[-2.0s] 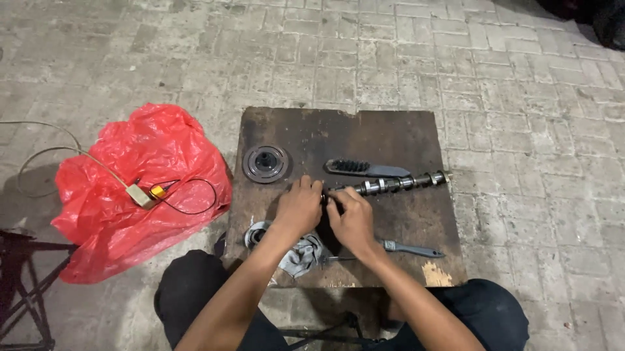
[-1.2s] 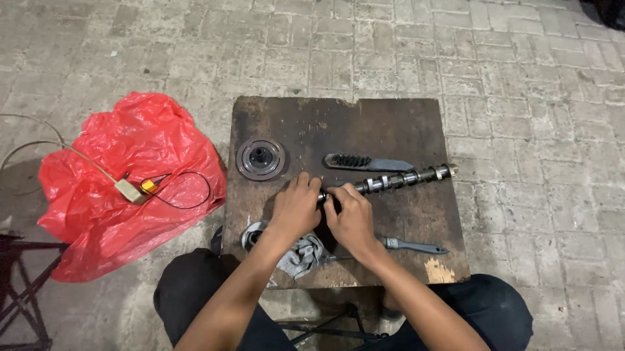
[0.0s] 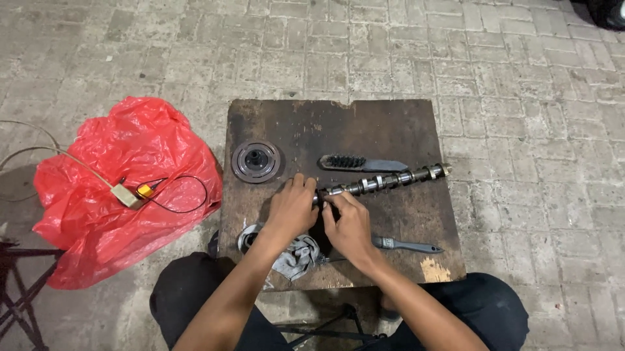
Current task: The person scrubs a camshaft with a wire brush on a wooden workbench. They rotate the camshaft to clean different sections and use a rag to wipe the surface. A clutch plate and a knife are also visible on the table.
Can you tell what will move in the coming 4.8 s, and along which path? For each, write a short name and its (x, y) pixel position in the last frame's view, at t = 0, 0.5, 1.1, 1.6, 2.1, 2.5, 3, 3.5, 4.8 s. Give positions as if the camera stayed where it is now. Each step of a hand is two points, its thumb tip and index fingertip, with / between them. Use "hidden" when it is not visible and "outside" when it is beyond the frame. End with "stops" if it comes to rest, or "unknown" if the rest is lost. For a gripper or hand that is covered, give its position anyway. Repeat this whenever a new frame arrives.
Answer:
small dark piece of sandpaper: (322, 195) (321, 189) (341, 176) (321, 195) (321, 189) stops
right hand: (328, 203)/(323, 200) (326, 193)/(323, 190) (347, 182)/(345, 179) (327, 202)/(322, 196) (325, 193)/(319, 190) (325, 194)/(320, 190) (325, 198)/(319, 192) (326, 199)/(320, 195) (324, 194)/(320, 189)

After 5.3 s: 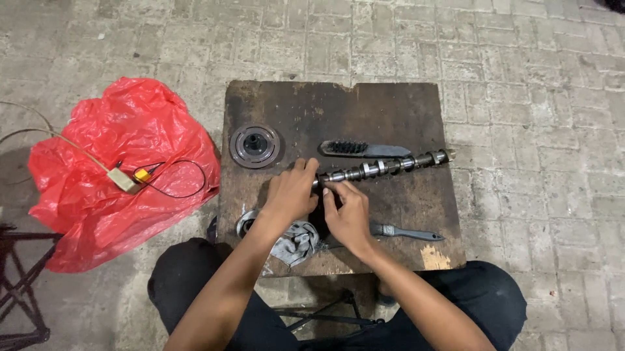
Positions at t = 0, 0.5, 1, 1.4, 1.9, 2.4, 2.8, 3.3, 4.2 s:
right hand: (327, 189)/(322, 186) (326, 185)/(321, 182) (326, 181)/(321, 177) (337, 184)/(332, 182) (325, 188)/(321, 180) (327, 187)/(322, 181) (329, 188)/(324, 186) (334, 178)/(330, 169) (324, 191)/(321, 175)

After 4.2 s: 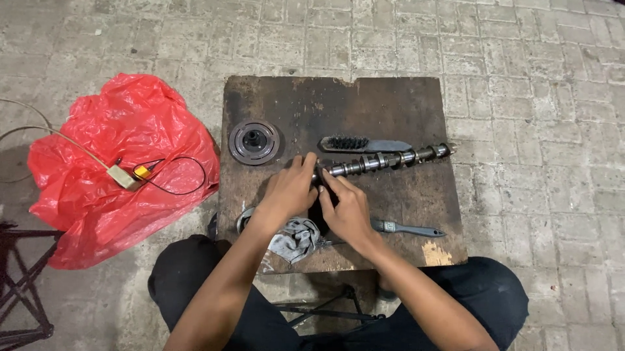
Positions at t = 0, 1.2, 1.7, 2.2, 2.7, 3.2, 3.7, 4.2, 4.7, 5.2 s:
left hand: (310, 188)/(308, 168) (311, 192)/(307, 163) (312, 191)/(310, 165) (311, 191)/(311, 154) (311, 190)/(312, 152) (312, 191)/(313, 151) (313, 192)/(312, 151) stops
right hand: (323, 188)/(321, 172) (326, 217)/(322, 175) (322, 215)/(320, 168) (324, 211)/(319, 165) (321, 210)/(321, 164) (319, 211)/(322, 163) (321, 214)/(319, 168) (318, 220)/(322, 168) (326, 219)/(321, 171) (328, 217)/(321, 171)

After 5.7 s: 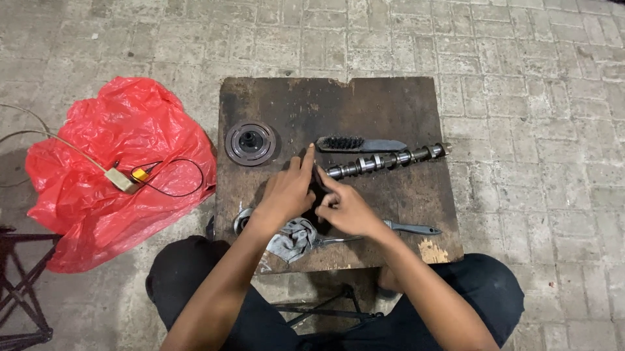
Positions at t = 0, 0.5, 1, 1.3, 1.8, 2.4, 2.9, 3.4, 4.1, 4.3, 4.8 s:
small dark piece of sandpaper: (317, 176) (318, 175) (323, 186) (333, 178) (347, 161) (335, 169) (334, 171) (333, 177) (332, 179) (322, 184) (317, 181)
left hand: (308, 192)/(308, 146) (309, 193)/(309, 148) (311, 193)/(306, 146) (312, 192)/(308, 146) (309, 192)/(306, 171) (308, 194)/(305, 177) (307, 196)/(305, 175) (306, 196)/(307, 166) (308, 201)/(304, 168) (310, 199)/(298, 177) (309, 201)/(299, 182)
right hand: (323, 213)/(317, 168) (321, 206)/(315, 167) (328, 192)/(318, 182) (340, 182)/(332, 173) (352, 166)/(347, 157) (337, 171)/(337, 169) (336, 174)/(337, 173) (336, 184)/(335, 182) (339, 189)/(337, 183) (323, 191)/(323, 185) (319, 187)/(323, 184)

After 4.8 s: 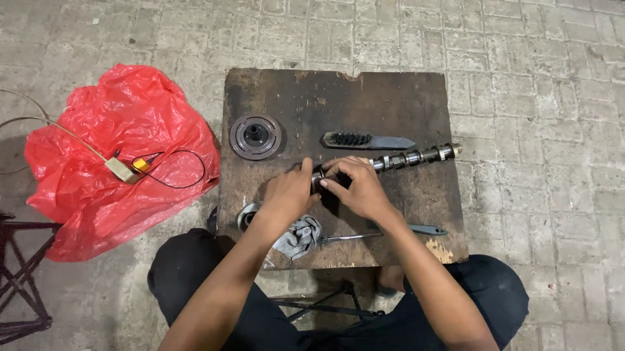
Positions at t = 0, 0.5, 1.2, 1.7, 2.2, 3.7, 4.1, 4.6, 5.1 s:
metal camshaft: (376, 165) (377, 165) (376, 167) (379, 166) (380, 164) (380, 177) stops
small dark piece of sandpaper: (323, 175) (325, 165) (321, 170) (326, 162) (331, 162) (321, 179) (321, 177) (325, 166) (323, 179)
left hand: (314, 196)/(304, 176) (314, 194)/(303, 167) (313, 196)/(303, 169) (317, 198)/(308, 173) (313, 186)/(308, 153) (315, 205)/(313, 175) (314, 203)/(315, 171) (316, 203)/(316, 172) (315, 206)/(315, 176)
right hand: (325, 182)/(329, 179) (326, 169)/(333, 171) (325, 176)/(332, 176) (326, 166)/(335, 168) (333, 164)/(340, 169) (324, 186)/(332, 184) (327, 183)/(333, 184) (329, 174)/(334, 176) (327, 188)/(336, 185)

